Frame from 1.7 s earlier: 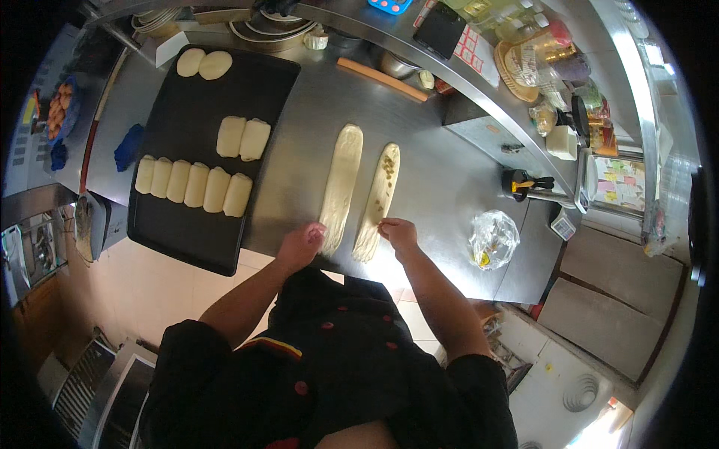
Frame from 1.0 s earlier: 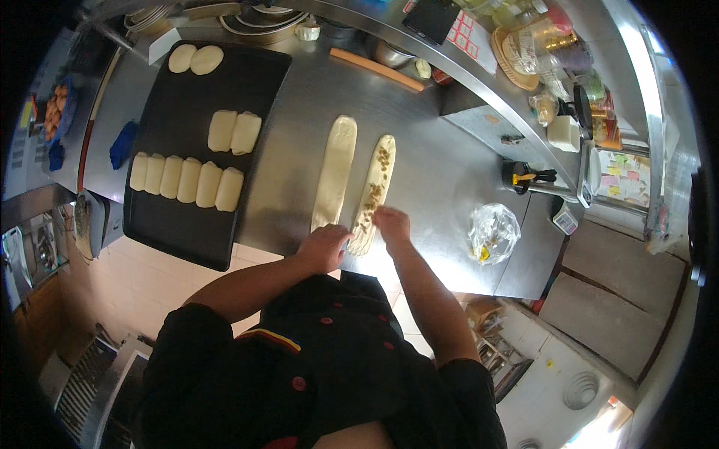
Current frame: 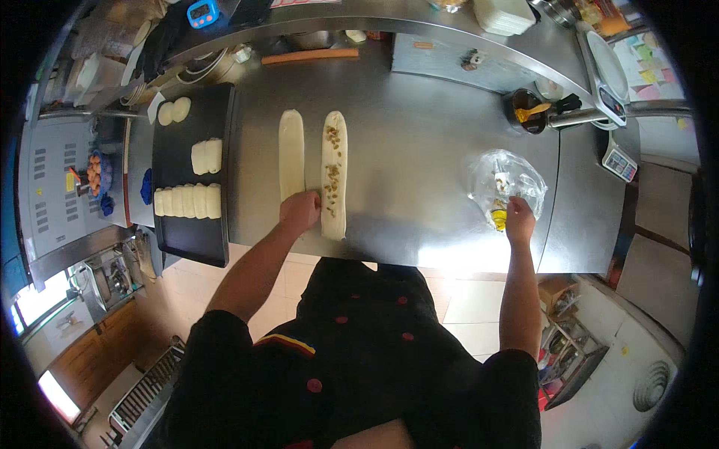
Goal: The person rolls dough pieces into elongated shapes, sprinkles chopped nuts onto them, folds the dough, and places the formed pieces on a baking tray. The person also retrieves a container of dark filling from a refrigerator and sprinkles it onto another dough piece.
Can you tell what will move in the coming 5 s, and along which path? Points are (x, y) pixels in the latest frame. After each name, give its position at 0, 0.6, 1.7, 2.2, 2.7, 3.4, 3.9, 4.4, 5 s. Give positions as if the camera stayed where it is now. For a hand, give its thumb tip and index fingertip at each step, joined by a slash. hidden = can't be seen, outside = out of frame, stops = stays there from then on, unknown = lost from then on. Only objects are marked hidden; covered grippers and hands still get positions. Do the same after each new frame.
clear plastic bag with yellow logo: (506, 189) (508, 190) (500, 187) (498, 197) (478, 193) (470, 201) (472, 201) (480, 204) (482, 194)
handful of chopped nuts: (501, 185) (501, 185) (497, 193) (501, 206) (484, 201) (477, 207) (477, 205) (470, 198) (460, 190)
left hand: (320, 206)/(317, 203) (357, 160)/(350, 147) (462, 191)/(454, 187) (483, 200)/(488, 190) (472, 197)/(477, 181) (470, 206)/(479, 193) (464, 206)/(467, 195) (470, 195)/(471, 186) (451, 172)/(462, 178)
right hand: (511, 204)/(513, 199) (498, 196)/(499, 192) (526, 200)/(534, 195) (523, 206)/(521, 206) (502, 214)/(499, 206) (487, 191)/(482, 192) (496, 191)/(491, 189) (489, 212)/(477, 203) (498, 198)/(490, 196)

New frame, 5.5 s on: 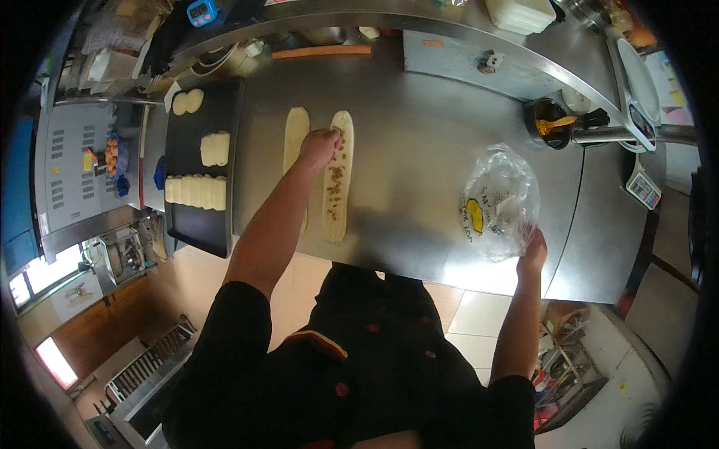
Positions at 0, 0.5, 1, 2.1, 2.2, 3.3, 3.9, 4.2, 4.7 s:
handful of chopped nuts: (337, 144) (330, 178) (330, 211) (335, 148) (337, 149) (333, 156) (337, 169) stops
left hand: (335, 136)/(334, 148) (330, 176)/(330, 176) (328, 219)/(327, 214) (335, 145)/(337, 144) (328, 142)/(330, 141) (336, 150)/(335, 148) (322, 187)/(320, 184) (338, 182)/(336, 178) (454, 217)/(453, 206)
right hand: (527, 228)/(527, 218) (514, 226)/(509, 219) (388, 236)/(384, 234) (424, 235)/(420, 234) (414, 231)/(411, 229) (395, 241)/(395, 239) (467, 231)/(464, 228) (491, 200)/(489, 194) (508, 191)/(509, 183)

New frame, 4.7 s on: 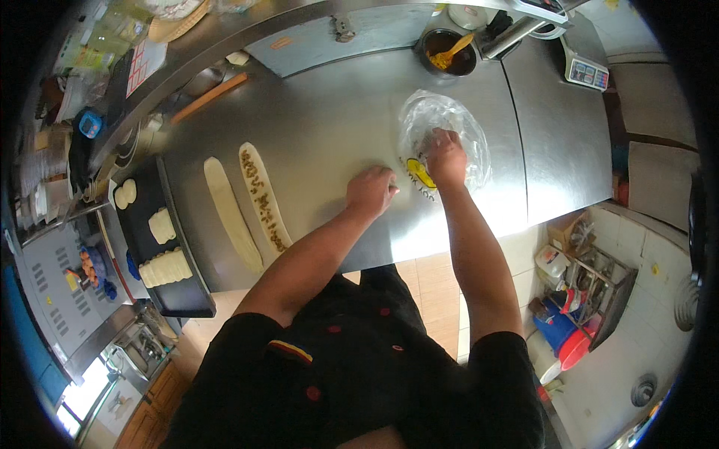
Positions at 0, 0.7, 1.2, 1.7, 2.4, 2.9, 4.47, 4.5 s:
dough piece with nut filling: (263, 200) (263, 200) (263, 200) (263, 200) (263, 200) (263, 200) (268, 217) (268, 217)
clear plastic bag with yellow logo: (444, 141) (444, 141) (444, 141) (444, 141) (448, 145) (424, 152) stops
left hand: (393, 190)/(389, 180) (259, 200)/(257, 200) (260, 196)/(258, 195) (266, 200)/(260, 199) (413, 130)/(399, 124) (370, 151)/(361, 141) (264, 214)/(265, 207) (262, 213)/(263, 205)
right hand: (437, 141)/(436, 132) (441, 144)/(441, 139) (291, 215)/(290, 210) (389, 158)/(389, 151) (423, 141)/(426, 133) (422, 159)/(425, 152) (293, 205)/(280, 201) (293, 202)/(280, 198)

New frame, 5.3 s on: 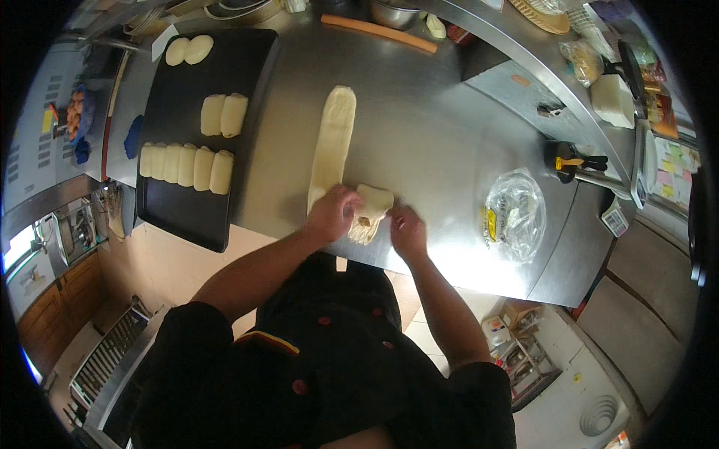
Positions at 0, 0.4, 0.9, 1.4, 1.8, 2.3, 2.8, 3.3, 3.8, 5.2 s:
dough piece with nut filling: (371, 210) (365, 228) (363, 250) (182, 120) (199, 110) (190, 114) stops
clear plastic bag with yellow logo: (513, 216) (513, 216) (513, 216) (513, 216) (513, 216) (513, 216) (434, 230) (156, 329) (90, 321) (135, 242)
left hand: (352, 209)/(359, 199) (347, 246)/(355, 233) (353, 255)/(354, 232) (197, 125)/(191, 117) (207, 111)/(199, 99) (265, 194)/(265, 186) (308, 273)/(305, 256) (179, 311)/(157, 281) (108, 295)/(102, 291) (150, 240)/(152, 240)
right hand: (393, 219)/(390, 206) (375, 248)/(373, 236) (361, 256)/(366, 234) (402, 253)/(406, 245) (424, 284)/(430, 280) (540, 238)/(543, 235) (435, 228)/(434, 224) (184, 267)/(169, 263) (107, 296)/(96, 287) (145, 233)/(148, 230)

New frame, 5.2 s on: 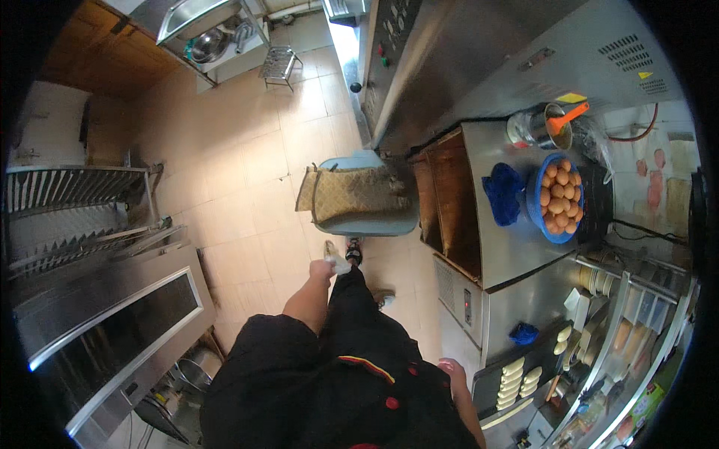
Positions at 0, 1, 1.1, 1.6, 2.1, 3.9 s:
left hand: (335, 261)/(334, 262) (345, 203)/(349, 186) (343, 202)/(347, 185) (332, 195)/(339, 186) (424, 221)/(421, 212) (458, 392)/(458, 391)
right hand: (442, 364)/(442, 360) (423, 380)/(420, 377) (421, 374)/(418, 371) (410, 369)/(406, 369) (395, 390)/(391, 388) outside

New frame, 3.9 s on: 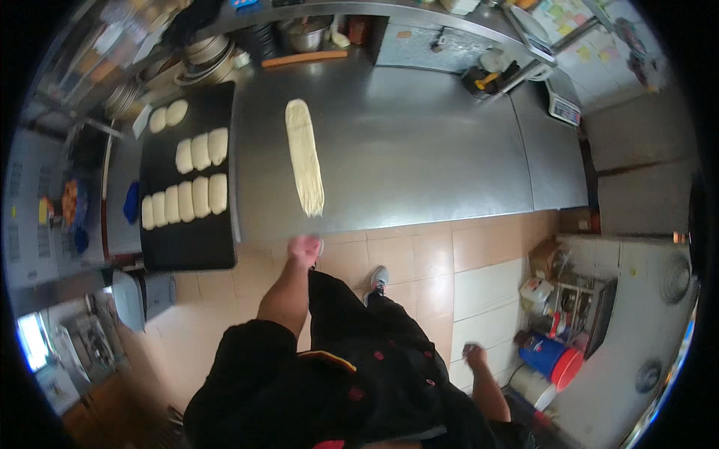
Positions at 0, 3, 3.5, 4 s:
small plastic bag of brownish filling: hidden (220, 217) (238, 302) (250, 309)
left hand: (316, 242)/(319, 241) (184, 358)/(177, 360) (234, 307)/(230, 306) (254, 319)/(247, 317)
right hand: (472, 361)/(469, 362) (225, 213)/(223, 208) (233, 245)/(220, 231) (241, 150)/(241, 139)

